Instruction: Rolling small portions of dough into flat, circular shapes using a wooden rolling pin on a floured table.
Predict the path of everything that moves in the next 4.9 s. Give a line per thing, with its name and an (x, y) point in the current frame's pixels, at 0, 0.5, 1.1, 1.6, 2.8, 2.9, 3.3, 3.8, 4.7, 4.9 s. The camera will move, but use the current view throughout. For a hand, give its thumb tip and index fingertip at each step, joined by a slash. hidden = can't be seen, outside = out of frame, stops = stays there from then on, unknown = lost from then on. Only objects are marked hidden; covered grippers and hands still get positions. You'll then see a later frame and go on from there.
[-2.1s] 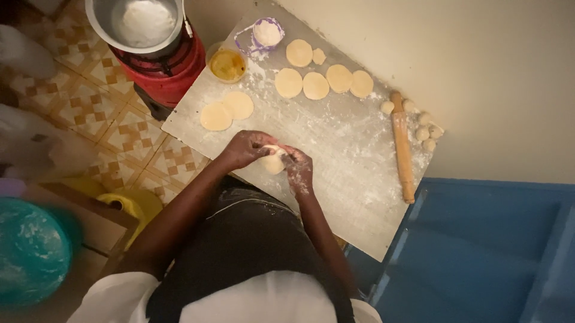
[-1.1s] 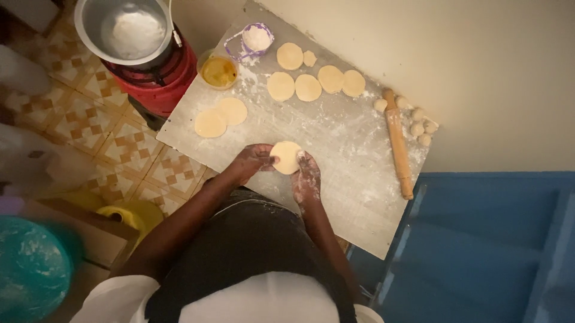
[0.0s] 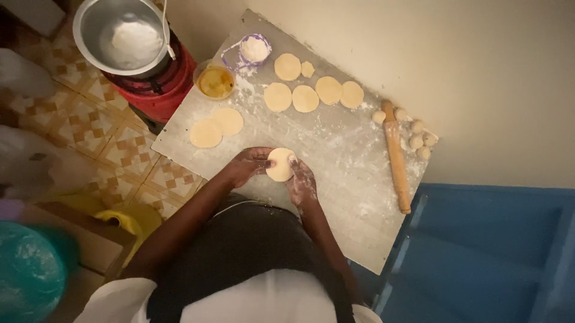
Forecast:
flat dough disc: (281, 164) (332, 126) (337, 126) stops
flat dough disc: (228, 121) (230, 119) (265, 152) (270, 170) (260, 175) (260, 175) (260, 175) (256, 172) (269, 169) (264, 167)
left hand: (277, 163)/(279, 154) (228, 122)/(219, 110) (257, 145)/(256, 141) (277, 184)/(271, 170) (173, 213)/(158, 211) (159, 228)/(145, 226) (152, 219)/(142, 210) (189, 191)/(185, 188) (244, 192)/(250, 183) (243, 189)/(247, 184)
right hand: (283, 158)/(283, 154) (336, 140)/(335, 136) (286, 161)/(293, 149) (276, 175)/(284, 165) (248, 147)/(253, 128) (224, 129)/(224, 108) (203, 103)/(202, 92) (257, 174)/(255, 159) (254, 203)/(255, 179) (261, 194)/(261, 170)

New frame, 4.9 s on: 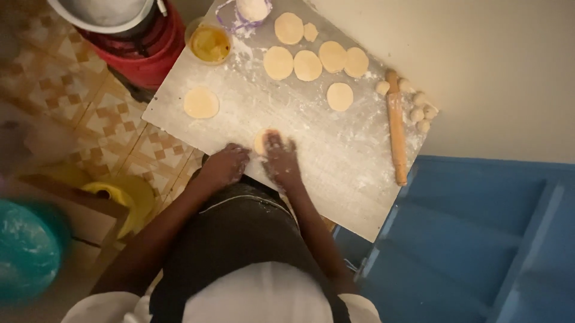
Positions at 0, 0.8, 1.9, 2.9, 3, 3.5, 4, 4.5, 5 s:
flat dough disc: (265, 142) (269, 141) (268, 143) hidden hidden (279, 149) (279, 149) (279, 149) hidden
flat dough disc: (201, 103) (201, 103) (204, 105) (256, 138) (255, 141) (259, 165) (260, 156) (256, 172) (273, 148)
left hand: (245, 166)/(248, 161) (236, 172)/(245, 163) (200, 111)/(184, 85) (246, 131)/(245, 125) (244, 134)/(245, 130) (259, 161)/(261, 153) (258, 152)/(256, 147) (252, 168)/(253, 164) (267, 147)/(265, 141)
right hand: (263, 170)/(263, 145) (250, 170)/(250, 144) (259, 159)/(260, 134) (263, 141)/(262, 134) (265, 146)/(264, 140) (267, 158)/(266, 154) (270, 156)/(266, 148) (261, 174)/(259, 162) (282, 147)/(283, 139)

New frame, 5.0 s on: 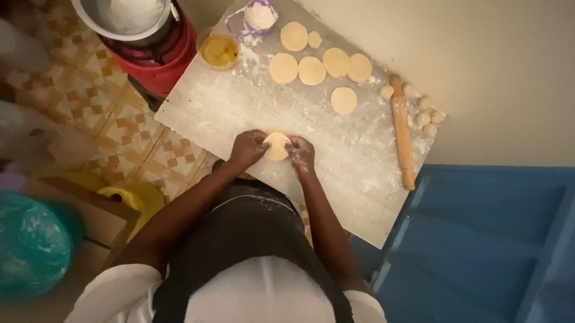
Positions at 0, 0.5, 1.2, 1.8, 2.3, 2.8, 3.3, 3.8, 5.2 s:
flat dough disc: (276, 146) (277, 143) (280, 142) (277, 150) (277, 151) (285, 147) (289, 147) (297, 140) (374, 117)
left hand: (269, 143)/(268, 138) (271, 139)/(269, 130) (277, 139)/(275, 127) (278, 142)/(280, 134) (279, 143)/(282, 137) (280, 145)/(283, 140) (286, 146)/(288, 136) (291, 145)/(292, 137) (258, 129)/(261, 124)
right hand: (284, 143)/(285, 137) (288, 140)/(289, 135) (291, 146)/(290, 136) (287, 144)/(287, 136) (287, 146)/(287, 140) (299, 141)/(296, 138) (307, 141)/(301, 140) (309, 142)/(307, 138) (420, 125)/(426, 121)

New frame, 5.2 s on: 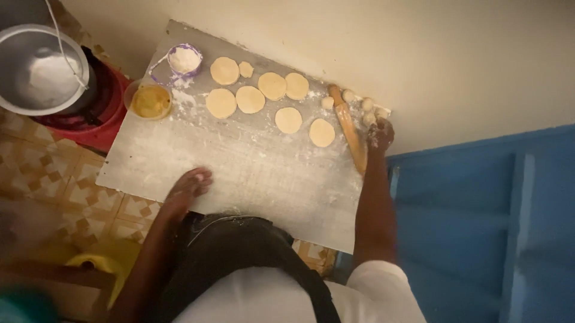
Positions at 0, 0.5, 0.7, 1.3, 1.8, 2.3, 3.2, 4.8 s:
small dough ball: (368, 118) (366, 117) (287, 145) (216, 112) (230, 140) (230, 140) (218, 161) (235, 164)
left hand: (201, 174)/(206, 167) (184, 182)/(189, 173) (184, 178)/(189, 172) (149, 185)/(155, 179) (114, 199)/(119, 190) (125, 168)/(134, 163) (225, 165)/(217, 156) (225, 165)/(228, 157)
right hand: (371, 126)/(374, 121) (371, 118)/(368, 121) (297, 137)/(294, 135) (208, 116)/(212, 105) (188, 61)/(187, 50) (224, 70)/(218, 71) (261, 159)/(263, 154) (259, 163)/(248, 157)

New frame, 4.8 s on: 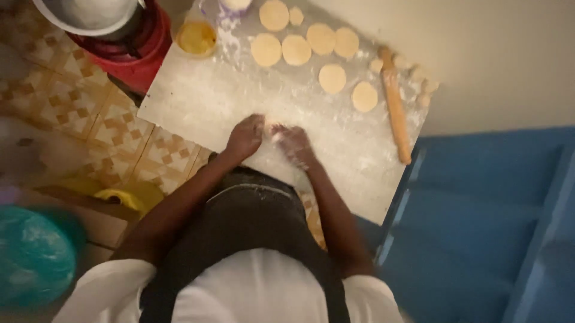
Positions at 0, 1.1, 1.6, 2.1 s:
small dough ball: (271, 128) (281, 143) (281, 134) (281, 134)
wooden rolling pin: (394, 106) (401, 108) (270, 144) (265, 137)
left hand: (262, 129)/(264, 121) (272, 138)/(269, 125) (233, 149)/(232, 125) (227, 147)/(223, 119)
right hand: (293, 131)/(283, 124) (402, 137)/(414, 130) (299, 163)/(302, 144) (298, 153)/(310, 131)

